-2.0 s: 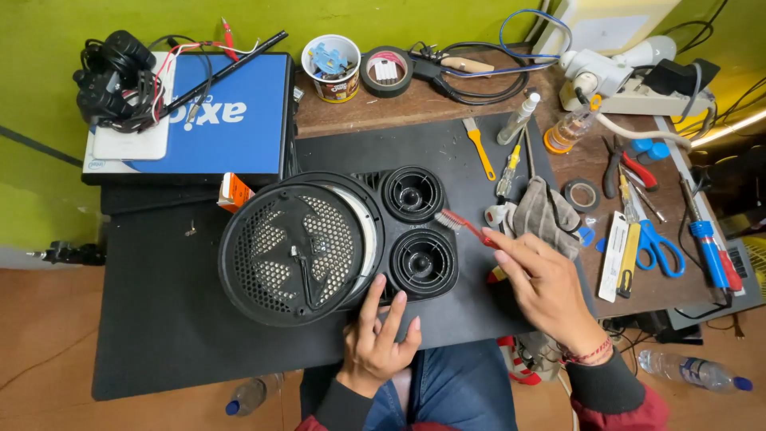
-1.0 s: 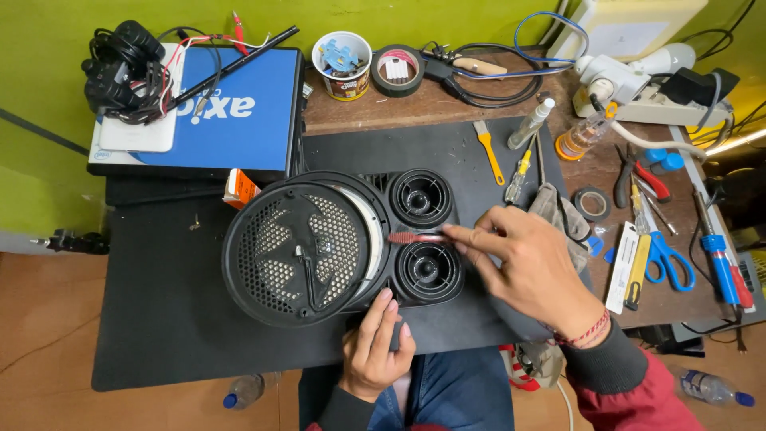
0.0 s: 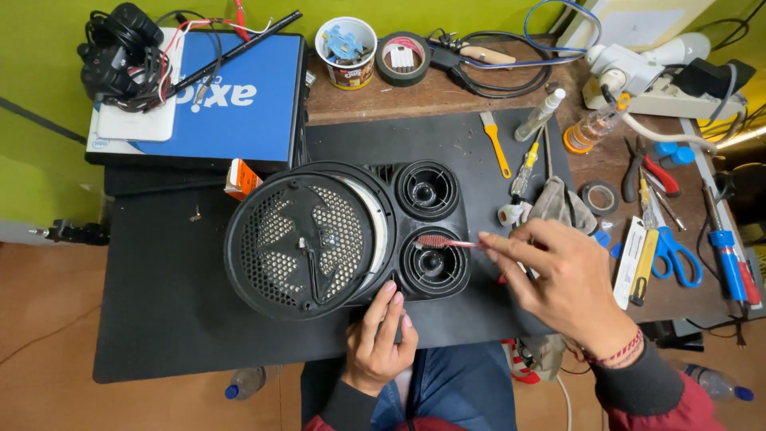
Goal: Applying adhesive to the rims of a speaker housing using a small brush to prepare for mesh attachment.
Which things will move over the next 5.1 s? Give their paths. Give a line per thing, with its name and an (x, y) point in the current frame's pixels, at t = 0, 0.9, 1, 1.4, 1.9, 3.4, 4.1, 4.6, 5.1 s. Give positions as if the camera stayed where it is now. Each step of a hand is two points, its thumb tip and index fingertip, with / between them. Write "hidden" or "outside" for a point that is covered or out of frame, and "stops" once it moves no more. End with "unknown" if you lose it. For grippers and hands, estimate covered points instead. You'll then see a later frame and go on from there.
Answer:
red toothbrush: (479, 245) (484, 273) (491, 268) (501, 280) (472, 291) (497, 263) (494, 281) (480, 265) (508, 237)
right hand: (490, 250)/(481, 238) (490, 273)/(493, 274) (498, 267)/(498, 267) (509, 286)/(504, 276) (479, 304)/(477, 289) (509, 269)/(515, 268) (525, 304)/(540, 298) (502, 272)/(489, 264) (522, 250)/(539, 240)

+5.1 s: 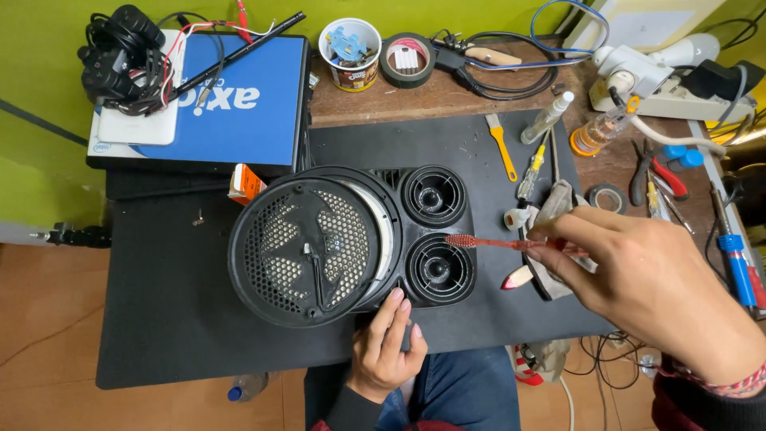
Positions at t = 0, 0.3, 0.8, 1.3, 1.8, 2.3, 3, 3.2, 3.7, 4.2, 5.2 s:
red toothbrush: (517, 244) (524, 255) (529, 266) (527, 260) (516, 264) (499, 251) (488, 258) (514, 255) (514, 248) (506, 242) (484, 242)
right hand: (531, 258)/(548, 248) (532, 265)/(528, 258) (539, 276)/(537, 274) (542, 270)/(554, 273) (529, 272)/(529, 273) (511, 259)/(523, 265) (497, 265)/(518, 278) (527, 262)/(548, 273) (529, 252)/(551, 258) (518, 245)/(532, 248) (495, 244)/(517, 248)

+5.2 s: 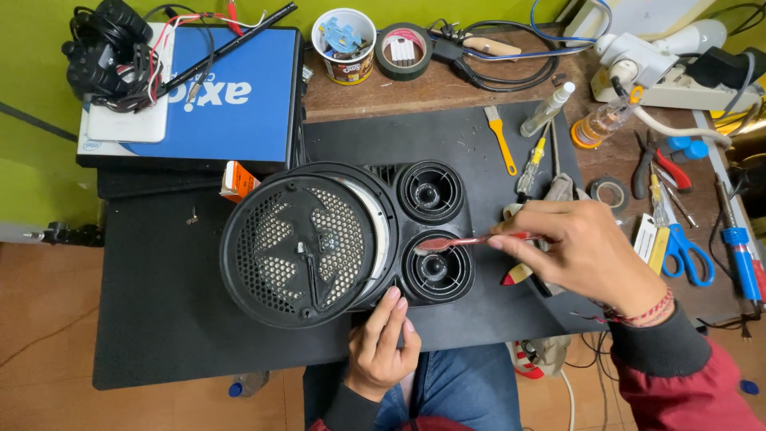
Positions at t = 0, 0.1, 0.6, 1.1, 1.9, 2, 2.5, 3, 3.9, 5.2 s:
red toothbrush: (482, 239) (494, 239) (452, 213) (435, 217) (442, 246) (432, 237) (510, 268) (502, 279) (483, 223) (467, 209)
right hand: (494, 242)/(516, 246) (506, 242)/(523, 242) (448, 208)/(460, 205) (424, 215)/(442, 203) (437, 246)/(449, 231) (429, 239)/(442, 223) (512, 266)/(545, 264) (503, 274)/(536, 277) (483, 229)/(500, 208) (470, 210)/(483, 194)

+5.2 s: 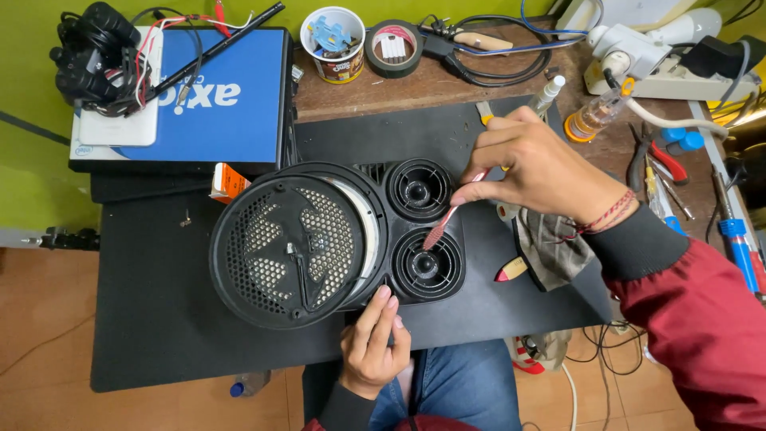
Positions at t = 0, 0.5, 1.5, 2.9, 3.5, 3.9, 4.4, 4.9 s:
red toothbrush: (455, 206) (459, 238) (493, 258) (450, 262) (454, 270) (466, 247) (431, 248) (442, 236)
right hand: (458, 207)/(470, 190) (460, 237)/(491, 240) (496, 259)/(527, 258) (495, 263)/(499, 294) (497, 275)/(507, 300) (501, 235)/(509, 255) (441, 234)/(470, 247) (460, 209)/(478, 225)

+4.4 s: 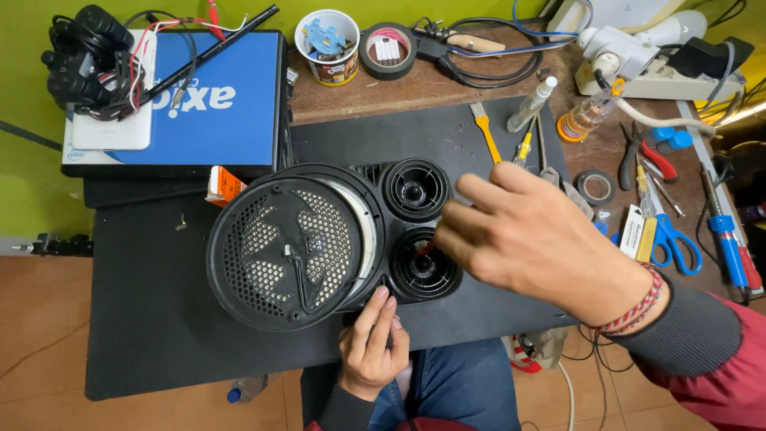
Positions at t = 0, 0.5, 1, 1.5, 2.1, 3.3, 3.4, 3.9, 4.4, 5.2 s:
red toothbrush: (431, 247) (442, 234) (468, 252) (445, 284) (448, 310) (479, 280) (476, 278) (418, 238) (410, 212) (427, 301)
right hand: (440, 232)/(469, 245) (459, 208)/(477, 223) (478, 256)/(487, 244) (439, 308)/(452, 293) (449, 338)/(452, 318) (498, 291)/(491, 282) (483, 279)/(479, 272) (391, 246)/(396, 223) (384, 219)/(404, 229) (425, 329)/(436, 325)

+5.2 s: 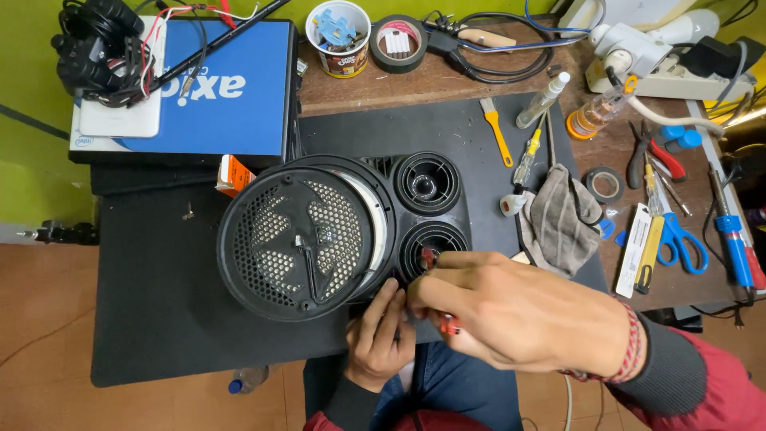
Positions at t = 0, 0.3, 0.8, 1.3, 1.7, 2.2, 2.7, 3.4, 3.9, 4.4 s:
red toothbrush: (438, 293) (444, 280) (487, 284) (544, 230) (526, 266) (527, 242) (492, 209) (469, 197) (468, 217) (437, 238)
right hand: (437, 321)/(448, 317) (431, 286)/(434, 292) (519, 312)/(508, 323) (600, 229)/(583, 236) (571, 261)/(559, 257) (571, 237)/(558, 232) (532, 200)/(518, 197) (502, 192)/(492, 190) (488, 230)/(478, 218) (452, 270)/(445, 236)

